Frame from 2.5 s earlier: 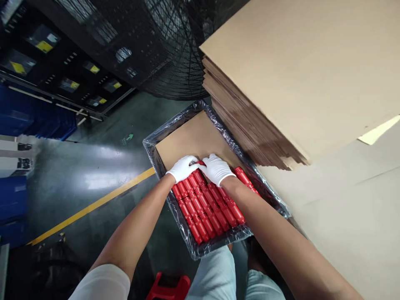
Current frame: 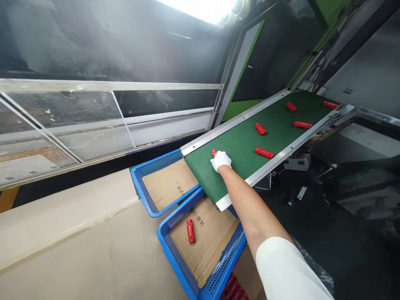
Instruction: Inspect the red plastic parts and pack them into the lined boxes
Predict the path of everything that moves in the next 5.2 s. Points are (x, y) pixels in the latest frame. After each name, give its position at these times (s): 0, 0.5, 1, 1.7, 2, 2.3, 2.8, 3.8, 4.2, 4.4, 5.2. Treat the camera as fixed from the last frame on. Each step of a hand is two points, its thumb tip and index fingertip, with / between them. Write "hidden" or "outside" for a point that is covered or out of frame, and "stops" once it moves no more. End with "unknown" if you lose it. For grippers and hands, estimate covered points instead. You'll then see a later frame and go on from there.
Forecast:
red plastic tube part: (214, 153) (226, 139) (238, 123) outside outside outside outside outside outside outside outside
red plastic tube part: (261, 128) (255, 123) (227, 123) outside outside outside outside hidden hidden hidden hidden
right hand: (211, 156)/(216, 154) (256, 130)/(256, 128) (228, 134)/(234, 133) outside outside outside outside outside unknown

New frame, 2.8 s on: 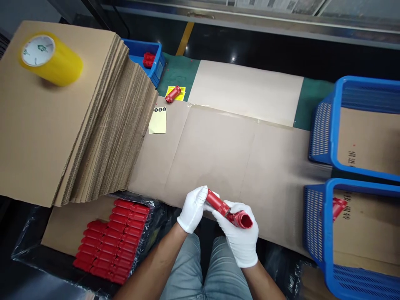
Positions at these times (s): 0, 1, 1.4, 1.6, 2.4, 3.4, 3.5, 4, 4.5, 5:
red plastic tube part: (242, 220) (187, 213) (164, 219) (156, 218) (162, 209) (137, 228) (139, 229) (82, 214) (104, 213) (103, 212)
red plastic tube part: (217, 203) (78, 225) (96, 221) (100, 221) (97, 221) (97, 221) (97, 221) hidden hidden hidden
left hand: (206, 185)/(215, 196) (63, 221)/(80, 221) (90, 209)/(91, 215) (92, 214)/(88, 219) (146, 203)/(152, 205) (127, 214)/(130, 222) (132, 214)/(134, 221) (74, 206)/(78, 213) (95, 207)/(97, 209) (95, 216)/(92, 220)
right hand: (216, 213)/(229, 213) (171, 219)/(179, 205) (146, 229)/(158, 219) (148, 209)/(147, 219) (162, 215)/(162, 198) (133, 220)/(140, 215) (127, 221)/(137, 217) (149, 235)/(161, 218) (138, 235)/(153, 223) (142, 233)/(157, 221)

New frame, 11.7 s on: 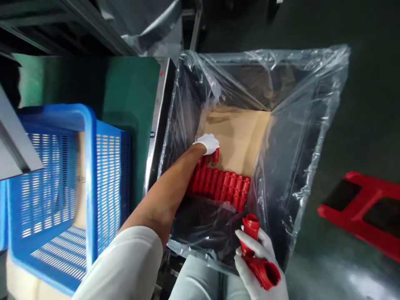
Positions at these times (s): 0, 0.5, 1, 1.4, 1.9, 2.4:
red plastic tube part: (216, 154) (210, 164) hidden hidden hidden hidden
bunch of red plastic parts: (257, 253) (249, 214) (225, 179) (240, 183) (237, 177) (228, 165)
left hand: (218, 149)/(215, 148) (215, 156)/(212, 153) (225, 162)/(222, 166) (223, 155)/(219, 155) (222, 156)/(219, 155) (233, 157)/(229, 159)
right hand: (238, 252)/(238, 236) (233, 214)/(234, 203) (215, 182)/(219, 178) (244, 174)/(236, 182) (231, 175)/(231, 178) (222, 163)/(225, 165)

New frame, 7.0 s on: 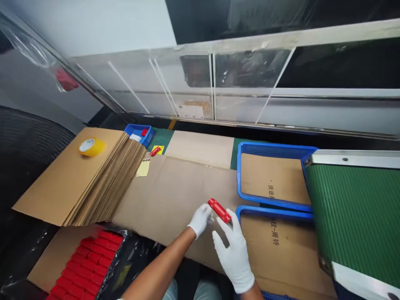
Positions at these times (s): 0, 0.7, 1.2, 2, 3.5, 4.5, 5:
red plastic tube part: (219, 210) (162, 231) (164, 230) (172, 230) (171, 230) (177, 246) (134, 271)
right hand: (218, 233)/(216, 216) (165, 238)/(165, 231) (168, 236)/(169, 228) (173, 235)/(177, 227) (177, 227)/(168, 245) (181, 247)/(176, 256) (158, 257)/(161, 262)

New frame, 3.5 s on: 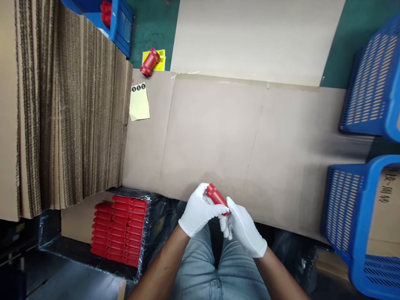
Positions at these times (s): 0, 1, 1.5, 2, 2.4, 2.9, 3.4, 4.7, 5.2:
red plastic tube part: (217, 199) (232, 218) (178, 249) (96, 204) (109, 200) (105, 203) hidden hidden hidden
red plastic tube part: hidden hidden hidden hidden hidden hidden hidden (311, 248) outside
left hand: (226, 208)/(215, 195) (231, 211)/(227, 210) (162, 244)/(173, 236) (78, 199)/(86, 200) (99, 195)/(102, 196) (98, 197)/(100, 199) (147, 239)/(145, 251) unknown
right hand: (227, 195)/(218, 218) (239, 219)/(231, 227) (203, 228)/(206, 227) (186, 191)/(192, 190) (186, 191)/(192, 190) (188, 190)/(192, 190) (186, 194)/(188, 193) (324, 248)/(320, 246) outside

